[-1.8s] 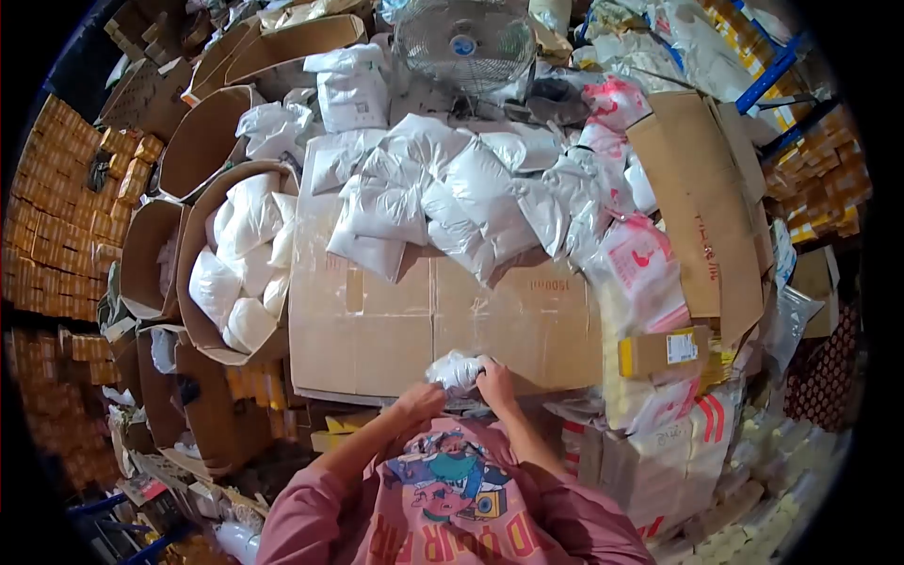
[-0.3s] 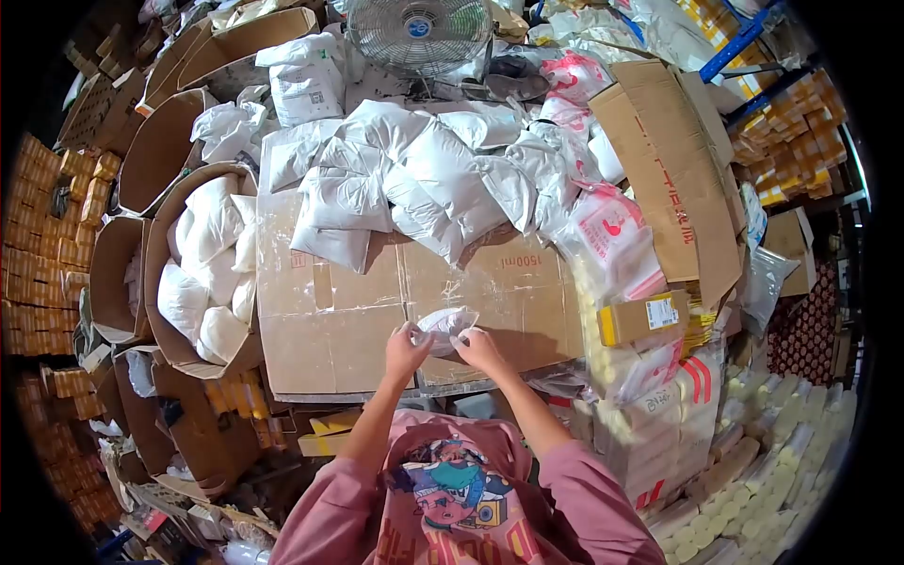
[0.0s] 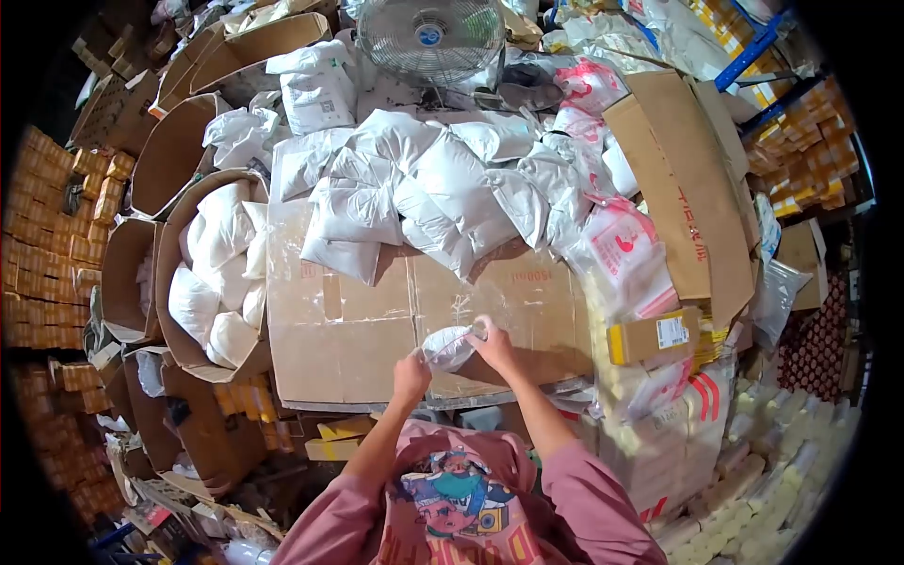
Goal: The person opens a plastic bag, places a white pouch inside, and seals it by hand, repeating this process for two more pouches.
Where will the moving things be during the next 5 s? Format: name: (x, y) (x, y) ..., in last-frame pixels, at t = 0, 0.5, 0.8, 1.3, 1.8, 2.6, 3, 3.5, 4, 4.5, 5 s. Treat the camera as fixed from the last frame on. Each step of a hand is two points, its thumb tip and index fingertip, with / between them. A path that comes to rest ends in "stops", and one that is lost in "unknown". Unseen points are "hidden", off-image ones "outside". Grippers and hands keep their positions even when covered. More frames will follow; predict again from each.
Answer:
labelled white pouch in clear zip bag: (448, 349) (442, 351) (444, 365) (442, 375) (446, 378) (448, 375) (447, 369) (442, 309) (443, 340) (434, 344) (427, 336)
left hand: (424, 361)/(422, 361) (401, 371)/(406, 365) (411, 371)/(411, 372) (415, 403)/(413, 397) (427, 404)/(418, 399) (424, 395)/(419, 387) (405, 381)/(409, 380) (410, 342)/(412, 339) (417, 383)/(413, 381) (431, 395)/(422, 392) (462, 390)/(462, 394)
right hand: (474, 337)/(482, 323) (477, 364)/(478, 362) (480, 369)/(483, 361) (476, 400)/(484, 397) (476, 401)/(485, 401) (484, 387)/(488, 385) (477, 375)/(481, 376) (484, 341)/(485, 336) (476, 383)/(480, 374) (470, 385)/(477, 383) (471, 391)/(476, 387)

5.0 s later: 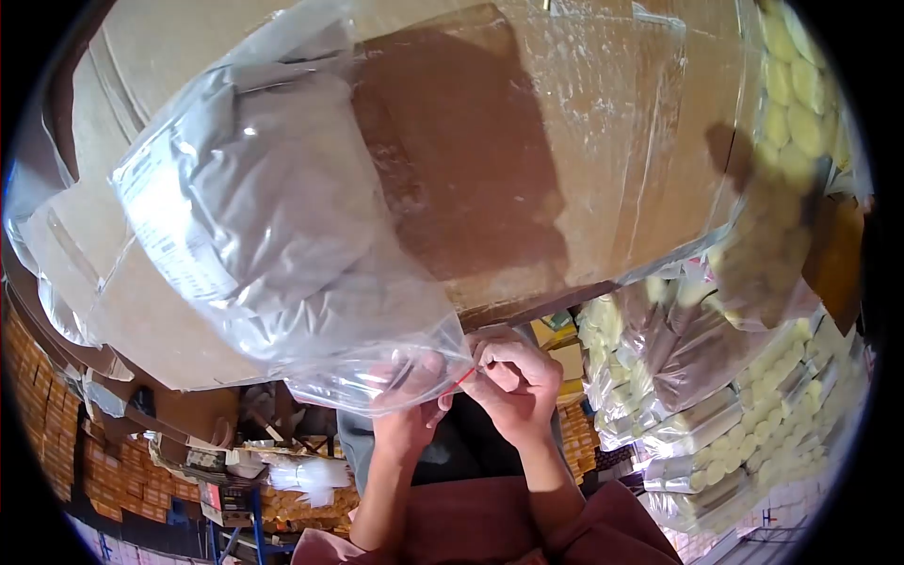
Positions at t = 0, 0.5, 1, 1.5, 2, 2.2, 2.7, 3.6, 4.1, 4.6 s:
labelled white pouch in clear zip bag: (261, 212) (285, 215) (312, 209) (334, 199) (335, 206) (331, 213) (383, 192) (252, 219) (162, 444) hidden
left hand: (429, 358)/(433, 368) (424, 370)/(428, 369) (444, 376)/(440, 348) (458, 374)/(443, 349) (447, 371)/(430, 339) (445, 377)/(427, 341) (383, 381)/(360, 341) (297, 361)/(236, 247) outside/(185, 433) unknown
right hand: (457, 378)/(473, 361) (450, 378)/(450, 332) (450, 360)/(453, 352) (460, 366)/(469, 362) (464, 362)/(473, 357) (441, 368)/(453, 359) (485, 342)/(489, 351) (262, 327)/(315, 148) outside/(166, 400) unknown

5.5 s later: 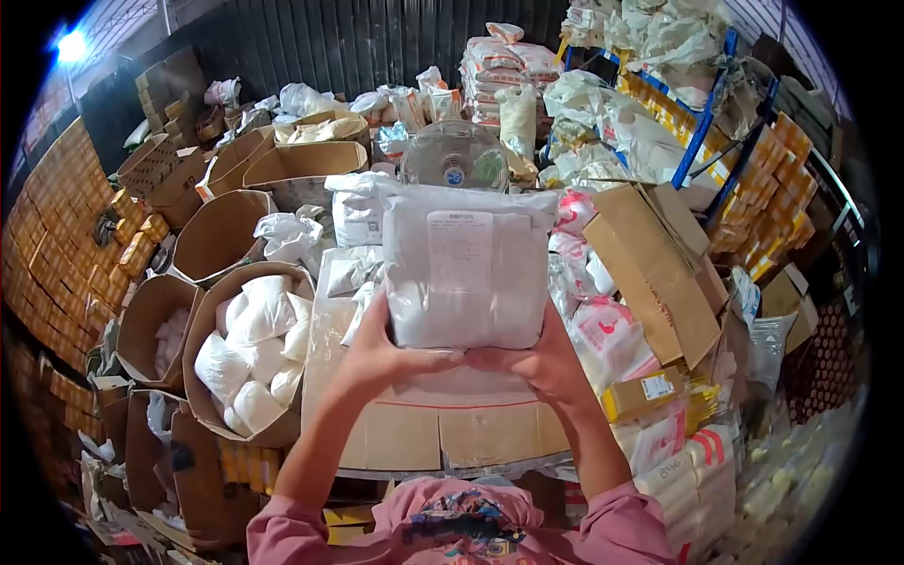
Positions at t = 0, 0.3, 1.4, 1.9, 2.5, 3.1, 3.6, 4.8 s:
labelled white pouch in clear zip bag: (466, 273) (452, 276) (399, 416) (385, 429) (275, 405) hidden hidden hidden
left hand: (459, 356)/(424, 281) (445, 362)/(415, 291) (366, 366)/(376, 369) (378, 428)/(372, 406) (261, 404)/(270, 395) (380, 553)/(382, 557) (323, 426)/(330, 426) (386, 483)/(389, 482)
right hand: (472, 363)/(492, 275) (461, 354)/(492, 271) (423, 358)/(415, 364) (383, 414)/(402, 383) (288, 393)/(289, 365) (551, 504)/(559, 502) (530, 488)/(531, 488) (618, 344)/(614, 351)

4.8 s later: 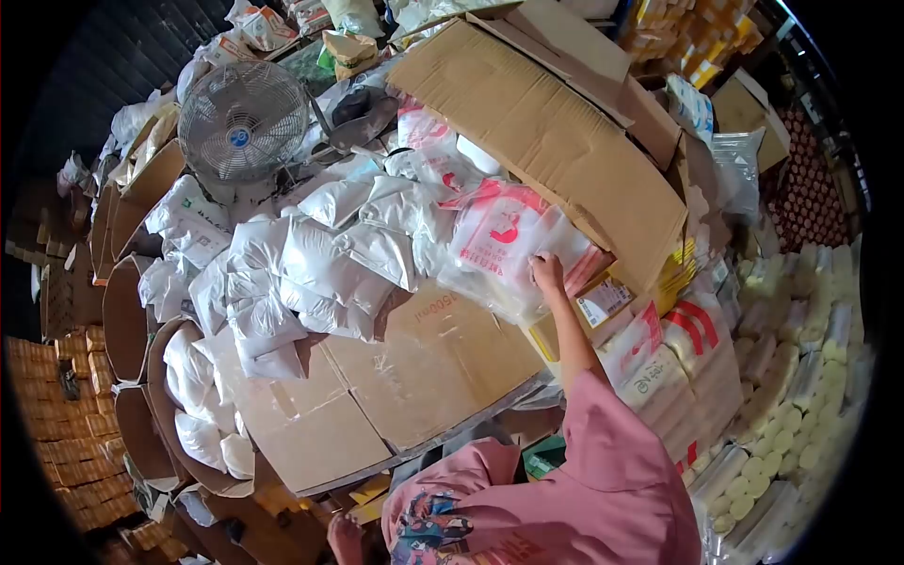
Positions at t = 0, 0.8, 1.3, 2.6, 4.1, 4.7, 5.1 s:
clear plastic zip bag: (511, 275) (398, 443) (326, 472) (271, 528) (283, 544) (296, 535) (329, 549)
left hand: (337, 519)/(340, 514) (366, 455)/(373, 439) (316, 479)/(311, 467) (274, 510)/(276, 506) (275, 526)/(278, 524) (303, 527)/(307, 524) (319, 524)/(331, 526)
right hand: (529, 256)/(528, 265) (383, 487)/(381, 481) (352, 491)/(350, 474) (286, 519)/(279, 509) (282, 534)/(274, 522) (315, 528)/(318, 521) (325, 528)/(326, 520)

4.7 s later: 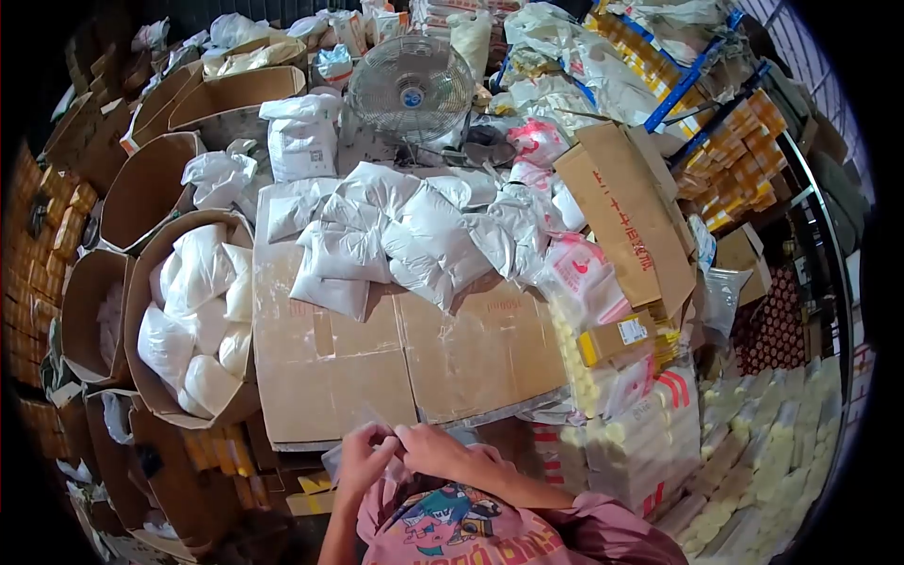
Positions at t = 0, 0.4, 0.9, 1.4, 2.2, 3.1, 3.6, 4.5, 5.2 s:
clear plastic zip bag: (364, 455) (390, 485) (406, 484) (415, 421) (412, 418) (421, 431) (433, 460) (611, 367) (529, 321)
left hand: (393, 440)/(391, 440) (394, 448)/(398, 457) (393, 444)/(405, 455) (404, 420)/(393, 426) (374, 418)/(374, 412) (398, 434)/(395, 415) (424, 444)/(417, 425) (577, 344)/(580, 351) (493, 261)/(495, 278)
right hand: (402, 446)/(404, 440) (405, 452)/(404, 444) (400, 446)/(408, 445) (430, 405)/(437, 404) (447, 397)/(455, 396) (432, 453)/(432, 444) (480, 449)/(459, 449) (621, 364)/(611, 354) (491, 282)/(486, 288)

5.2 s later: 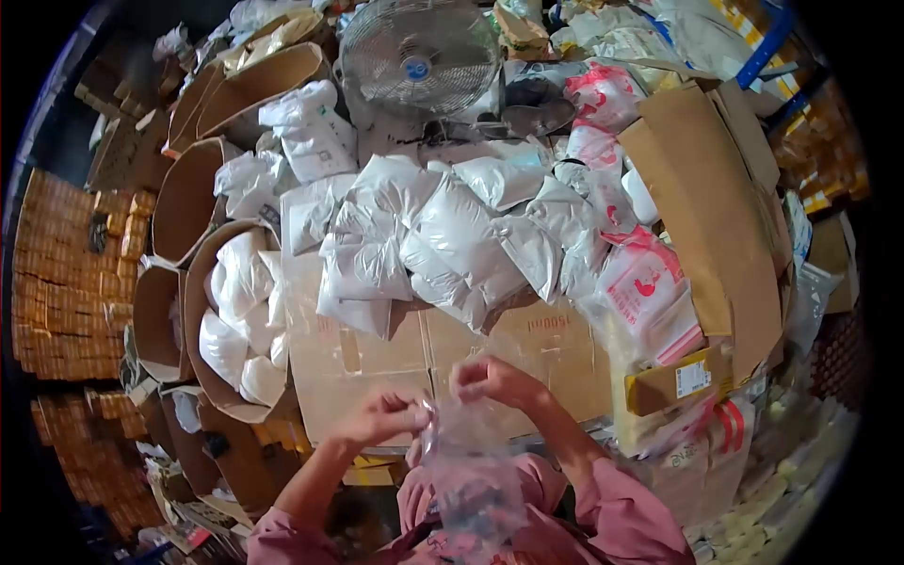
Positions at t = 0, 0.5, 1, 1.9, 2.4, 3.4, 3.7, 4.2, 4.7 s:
clear plastic zip bag: (473, 473) (438, 414) (430, 407) (371, 411) (347, 395) (426, 302) (402, 373) (436, 463) (414, 478)
white powder pouch: (367, 267) (367, 267) (367, 267) (367, 267) (367, 267) (366, 274) (381, 310) (414, 423) (418, 427)
left hand: (423, 414)/(428, 429) (358, 390)/(380, 392) (381, 432)/(388, 426) (393, 414)/(388, 412) (314, 369)/(323, 379) (393, 302)/(397, 302) (364, 346)/(367, 357) (407, 431)/(411, 443) (395, 440)/(396, 454)
right hand: (460, 392)/(459, 391) (487, 384)/(470, 395) (495, 406)/(488, 415) (406, 353)/(399, 340) (384, 374)/(386, 372) (389, 249)/(398, 250) (417, 322)/(421, 329) (455, 435)/(453, 441) (440, 461)/(440, 467)

